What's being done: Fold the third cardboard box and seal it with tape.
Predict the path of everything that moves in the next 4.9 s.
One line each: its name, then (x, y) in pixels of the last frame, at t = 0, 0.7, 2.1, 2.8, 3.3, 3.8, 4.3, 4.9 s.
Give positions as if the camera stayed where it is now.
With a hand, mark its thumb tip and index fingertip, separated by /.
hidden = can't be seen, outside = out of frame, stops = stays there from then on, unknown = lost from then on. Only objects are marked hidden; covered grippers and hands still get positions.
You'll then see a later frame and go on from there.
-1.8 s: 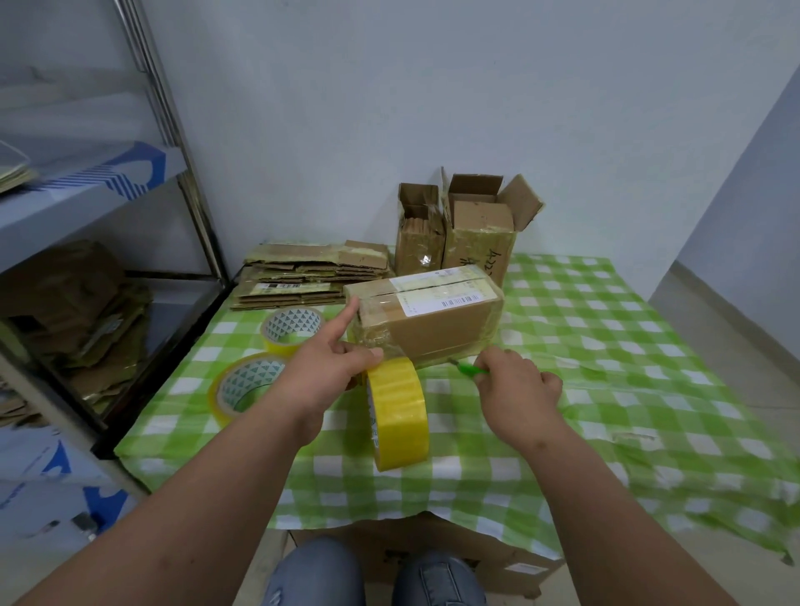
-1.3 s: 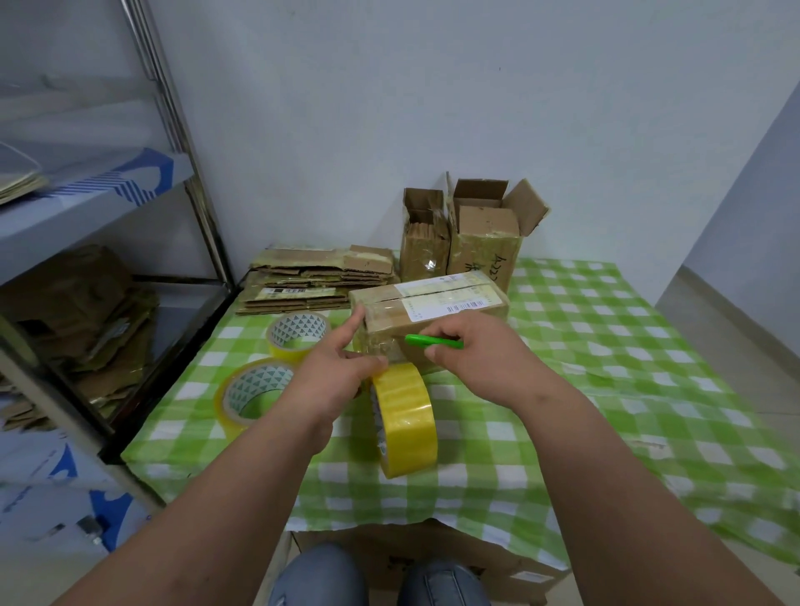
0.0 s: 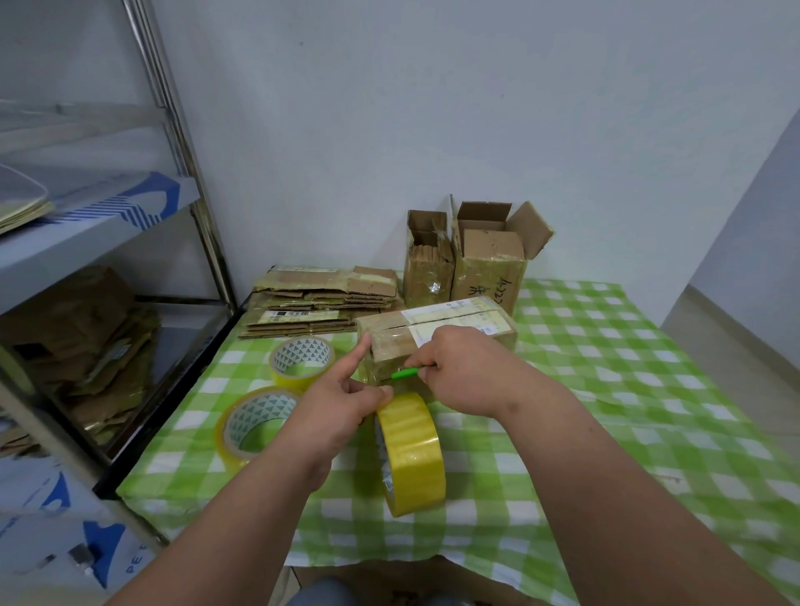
green utility knife: (408, 372) (466, 412) (489, 406) stops
yellow tape roll: (410, 452) (409, 458) (400, 464) (405, 458) (422, 437) (436, 457) stops
taped cardboard box with white label: (435, 330) (441, 344) (442, 350) (442, 350) (442, 350) (436, 347) stops
left hand: (392, 390)/(371, 331) (395, 393)/(372, 331) (398, 389)/(403, 376) (373, 373)/(379, 389) (352, 375)/(347, 354) (399, 359)/(376, 313) (381, 359)/(362, 304) (376, 335)/(346, 320)
right hand: (421, 362)/(398, 366) (475, 411)/(459, 379) (405, 379)/(398, 396) (394, 391)/(433, 368) (402, 462)/(397, 413) (458, 348)/(484, 304) (468, 332)/(512, 306) (485, 338)/(503, 325)

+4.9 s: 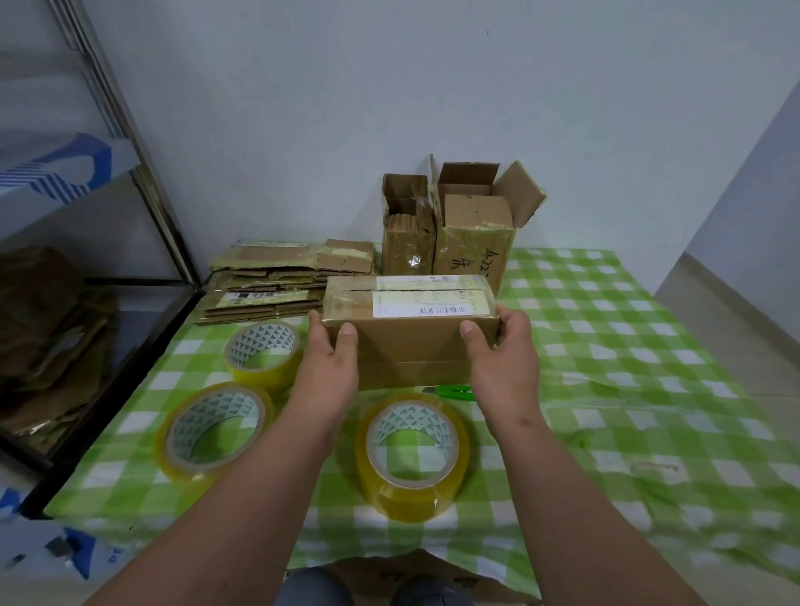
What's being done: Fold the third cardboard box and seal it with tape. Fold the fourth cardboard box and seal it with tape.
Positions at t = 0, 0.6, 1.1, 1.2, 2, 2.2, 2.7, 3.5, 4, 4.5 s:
taped cardboard box with white label: (408, 329) (408, 324) (404, 325) (404, 324) (452, 298) (477, 304) (551, 313) (613, 276) (550, 247) (542, 257)
left hand: (343, 320)/(310, 303) (332, 293)/(324, 301) (333, 299)/(326, 279) (332, 301)/(330, 280) (364, 292)/(357, 265) (380, 291)/(374, 287) (475, 301)/(439, 254) (606, 327)/(577, 286) (534, 305)/(544, 266) (512, 315)/(522, 272)
right hand: (468, 319)/(488, 303) (477, 299)/(479, 300) (473, 304)/(478, 272) (472, 307)/(479, 273) (537, 316)/(542, 318) (564, 319)/(581, 311) (631, 350)/(647, 333) (593, 307)/(656, 298) (550, 288)/(575, 261) (541, 303)/(586, 261)

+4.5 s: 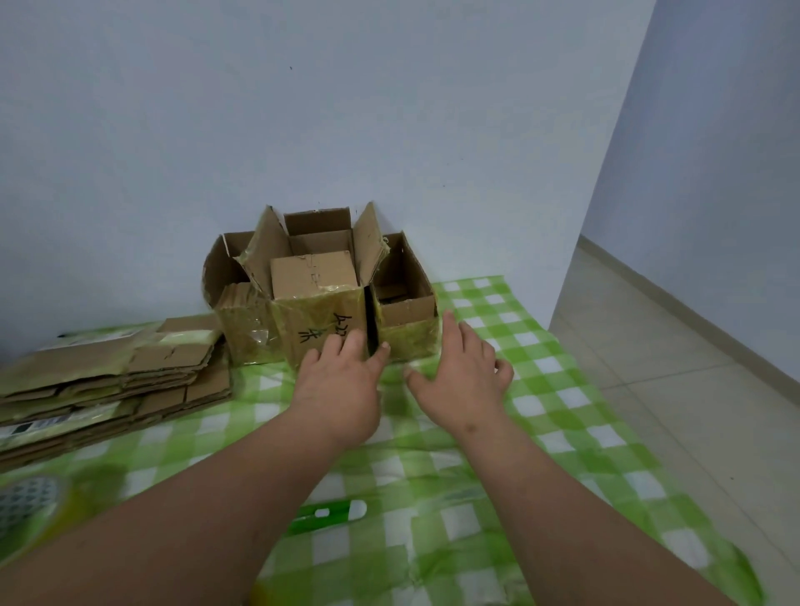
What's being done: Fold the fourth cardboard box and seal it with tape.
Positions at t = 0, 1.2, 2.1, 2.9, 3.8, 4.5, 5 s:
cardboard box with barcode strip: (106, 356) (126, 350) (4, 260) (184, 348) (228, 378) (283, 401) (207, 435)
flattened cardboard box: hidden (110, 382) outside outside outside outside outside
left hand: (379, 384)/(385, 330) (67, 381)/(100, 370) outside outside outside/(1, 466) (48, 442)/(22, 444) (20, 424)/(46, 439)
right hand: (408, 365)/(452, 307) (148, 395)/(148, 361) outside/(62, 249) (242, 348)/(236, 361) (297, 390)/(318, 382) (348, 423)/(338, 420) (253, 418)/(295, 437)

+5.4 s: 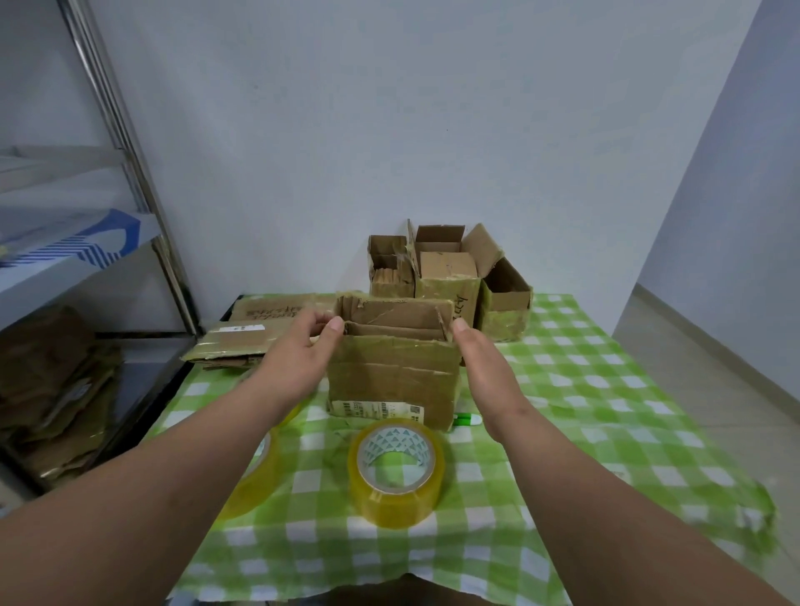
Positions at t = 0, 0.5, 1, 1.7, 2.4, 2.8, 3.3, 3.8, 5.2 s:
yellow tape roll: (396, 471) (396, 471) (396, 471) (396, 471) (396, 471) (396, 471) (396, 471) (396, 471) (418, 410)
cardboard box with barcode strip: (394, 362) (398, 362) (397, 367) (400, 372) (395, 376) (398, 376) (399, 375) (396, 381) (371, 389)
left hand: (338, 317)/(336, 319) (368, 339)/(365, 350) (366, 350)/(357, 345) (354, 356)/(341, 284) (351, 361)/(358, 326) (381, 377)/(359, 327) (384, 388)/(358, 327) (378, 401)/(353, 352) (334, 372)/(343, 344)
right hand: (454, 319)/(444, 323) (447, 324)/(435, 340) (429, 352)/(431, 343) (426, 356)/(444, 312) (433, 365)/(427, 344) (435, 358)/(427, 340) (434, 355)/(434, 331) (424, 374)/(435, 339) (415, 433)/(418, 427)

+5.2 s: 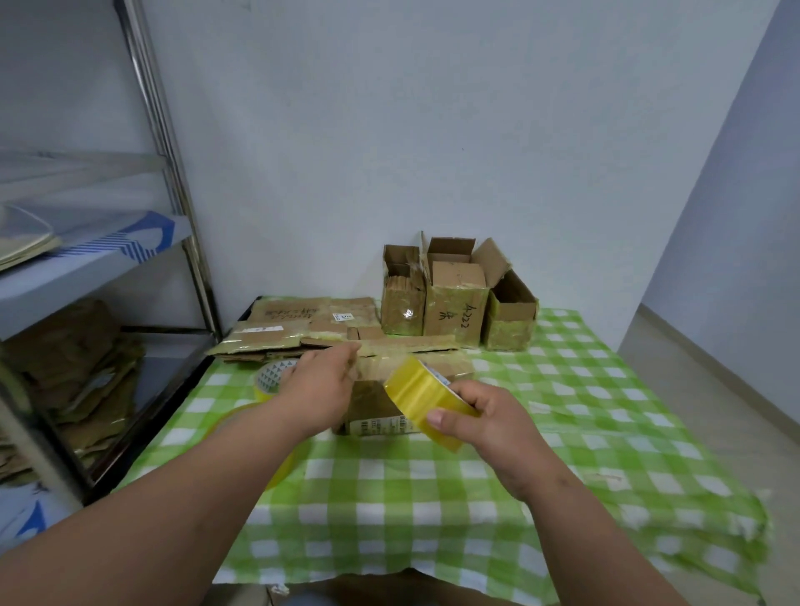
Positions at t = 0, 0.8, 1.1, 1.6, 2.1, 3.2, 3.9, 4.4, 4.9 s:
yellow tape roll: (429, 401) (416, 344) (422, 322) (472, 319) (511, 341) (507, 370) (503, 395) (493, 406) (488, 411)
cardboard box with barcode strip: (381, 387) (403, 392) (403, 392) (403, 392) (403, 392) (403, 392) (405, 402) (401, 417) (405, 419)
left hand: (350, 366)/(359, 341) (377, 306)/(371, 319) (367, 294)/(357, 300) (331, 289)/(329, 291) (322, 321)/(324, 319) (327, 357)/(335, 361) (341, 376)/(341, 377) (359, 383)/(340, 394) (363, 383)/(341, 361)
right hand: (426, 418)/(428, 416) (418, 345)/(428, 354) (435, 314)/(442, 317) (478, 282)/(483, 302) (488, 294)/(511, 314) (486, 320)/(503, 339) (487, 351)/(489, 365) (486, 376)/(486, 384) (485, 382)/(486, 394)

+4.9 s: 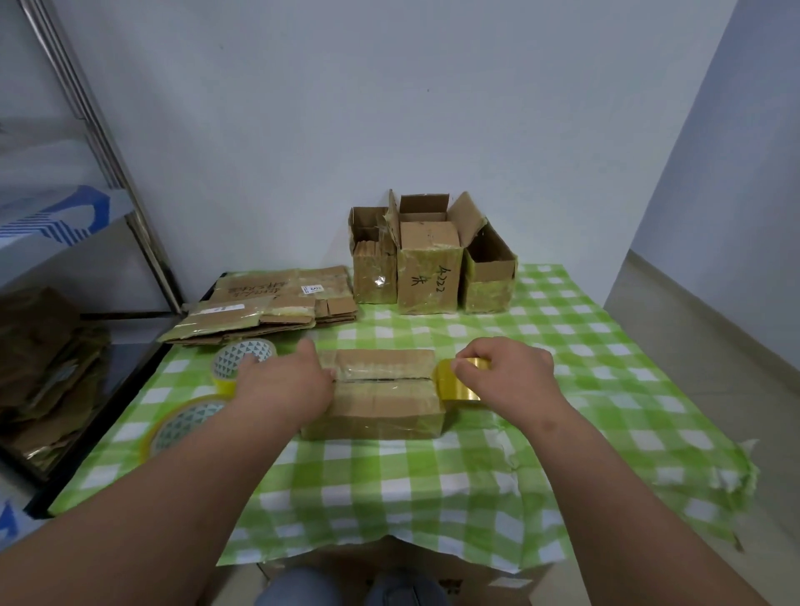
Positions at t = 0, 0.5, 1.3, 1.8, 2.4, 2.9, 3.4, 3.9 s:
yellow tape roll: (461, 381) (458, 383) (462, 392) (450, 401) (441, 413) (453, 432) (458, 418) (470, 416)
cardboard box with barcode strip: (378, 394) (370, 392) (382, 394) (367, 397) (358, 396) (355, 395) (367, 386) (372, 372)
left hand: (327, 361)/(304, 339) (434, 421)/(418, 352) (381, 379)/(328, 335) (367, 375)/(324, 318) (406, 436)/(382, 362) (399, 439)/(414, 376) (411, 416)/(395, 341) (406, 409)/(374, 335)
right hand: (455, 352)/(456, 364) (452, 356)/(453, 358) (457, 374)/(452, 376) (453, 386)/(443, 369) (441, 394)/(440, 373) (456, 400)/(452, 377) (462, 383)/(462, 367) (479, 384)/(477, 370)

